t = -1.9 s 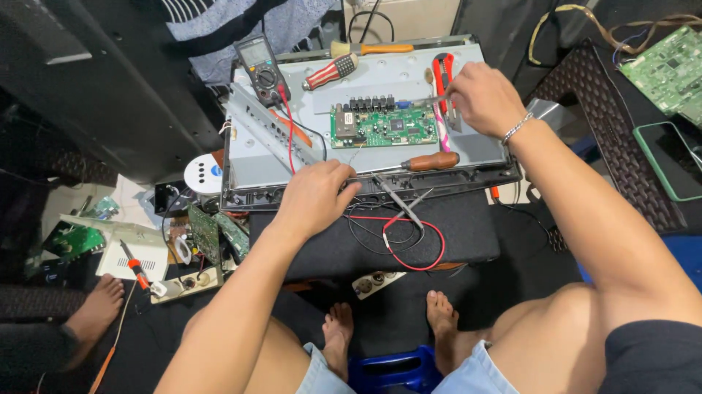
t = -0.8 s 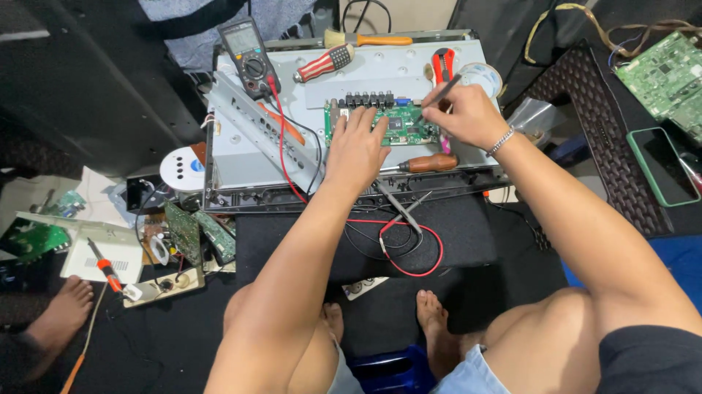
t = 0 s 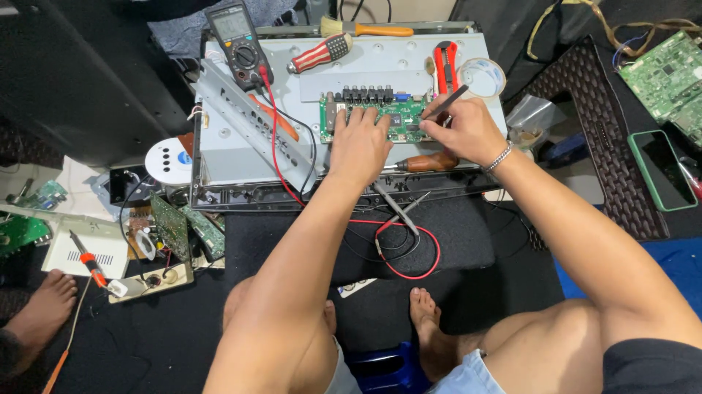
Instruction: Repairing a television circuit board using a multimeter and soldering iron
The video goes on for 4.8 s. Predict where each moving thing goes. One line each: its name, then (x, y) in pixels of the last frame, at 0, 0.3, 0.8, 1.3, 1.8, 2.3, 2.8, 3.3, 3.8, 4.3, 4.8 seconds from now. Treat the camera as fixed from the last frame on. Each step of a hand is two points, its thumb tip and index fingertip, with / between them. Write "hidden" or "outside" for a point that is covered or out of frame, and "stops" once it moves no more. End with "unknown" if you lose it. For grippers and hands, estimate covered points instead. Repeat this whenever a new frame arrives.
metal tweezers: (444, 105) (438, 106) (438, 102) (438, 108) (435, 111) (431, 109) (426, 109) stops
right hand: (423, 123)/(422, 117) (420, 123)/(418, 118) (418, 123)/(417, 118) (426, 129)/(420, 120) (419, 131)/(412, 123) stops

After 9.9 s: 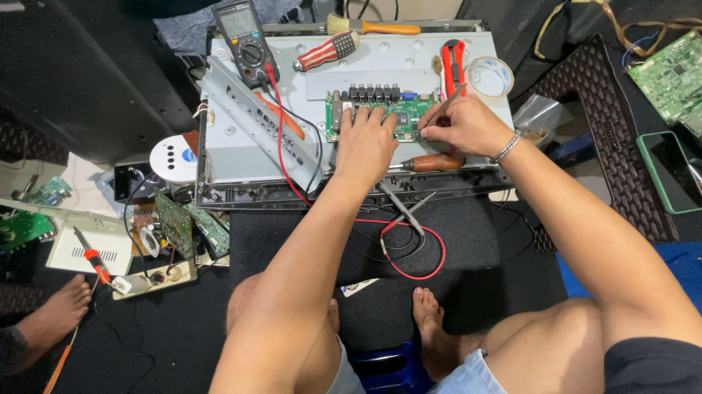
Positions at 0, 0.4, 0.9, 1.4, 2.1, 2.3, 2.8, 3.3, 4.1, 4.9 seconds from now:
metal tweezers: (441, 111) (441, 110) (440, 112) (439, 108) (439, 108) (438, 108) (440, 108) (442, 110) (336, 228) (342, 218)
orange-handled soldering iron: hidden hidden hidden hidden hidden hidden hidden (490, 192) (490, 192) (533, 172)
left hand: (396, 143)/(393, 116) (395, 143)/(392, 117) (396, 142)/(393, 117) (395, 143)/(393, 117) (407, 128)/(401, 104) (415, 120)/(410, 99) (401, 122)/(399, 102) (434, 136)/(431, 108) (352, 225)/(350, 221) (362, 214)/(358, 206)
right hand: (424, 134)/(420, 127) (423, 134)/(420, 127) (423, 134)/(420, 129) (422, 134)/(422, 130) (421, 133)/(424, 131) (420, 133)/(422, 131) (423, 134)/(421, 129) (427, 131)/(445, 130) (534, 180)/(526, 181) (492, 163)/(485, 167)

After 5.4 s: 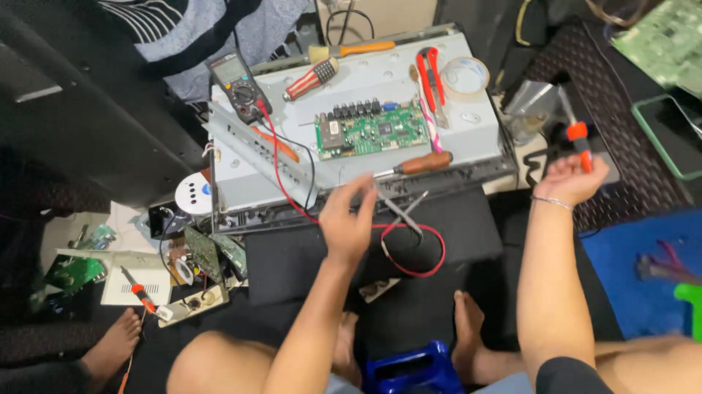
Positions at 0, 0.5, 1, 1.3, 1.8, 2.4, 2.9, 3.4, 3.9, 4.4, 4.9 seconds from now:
metal tweezers: (353, 186) (379, 151) (376, 140) (378, 138) (378, 138) (378, 136) (378, 132) (378, 123) stops
orange-handled soldering iron: (577, 131) (481, 149) (471, 147) (468, 147) (466, 148) (467, 149) (466, 152) (465, 152) (464, 154) (460, 161) (455, 176)
left hand: (373, 191)/(370, 180) (398, 147)/(395, 141) (399, 138)/(396, 135) (400, 138)/(396, 135) (400, 138)/(396, 136) (398, 136)/(397, 135) (398, 134)/(396, 132) stops
right hand: (595, 159)/(582, 162) (493, 159)/(497, 155) (494, 158)/(489, 149) (492, 158)/(485, 149) (490, 158)/(484, 149) (490, 159)/(485, 150) (487, 161)/(482, 153) (486, 161)/(483, 153) (485, 163)/(482, 154) (479, 170)/(477, 162) (470, 186)/(471, 177)

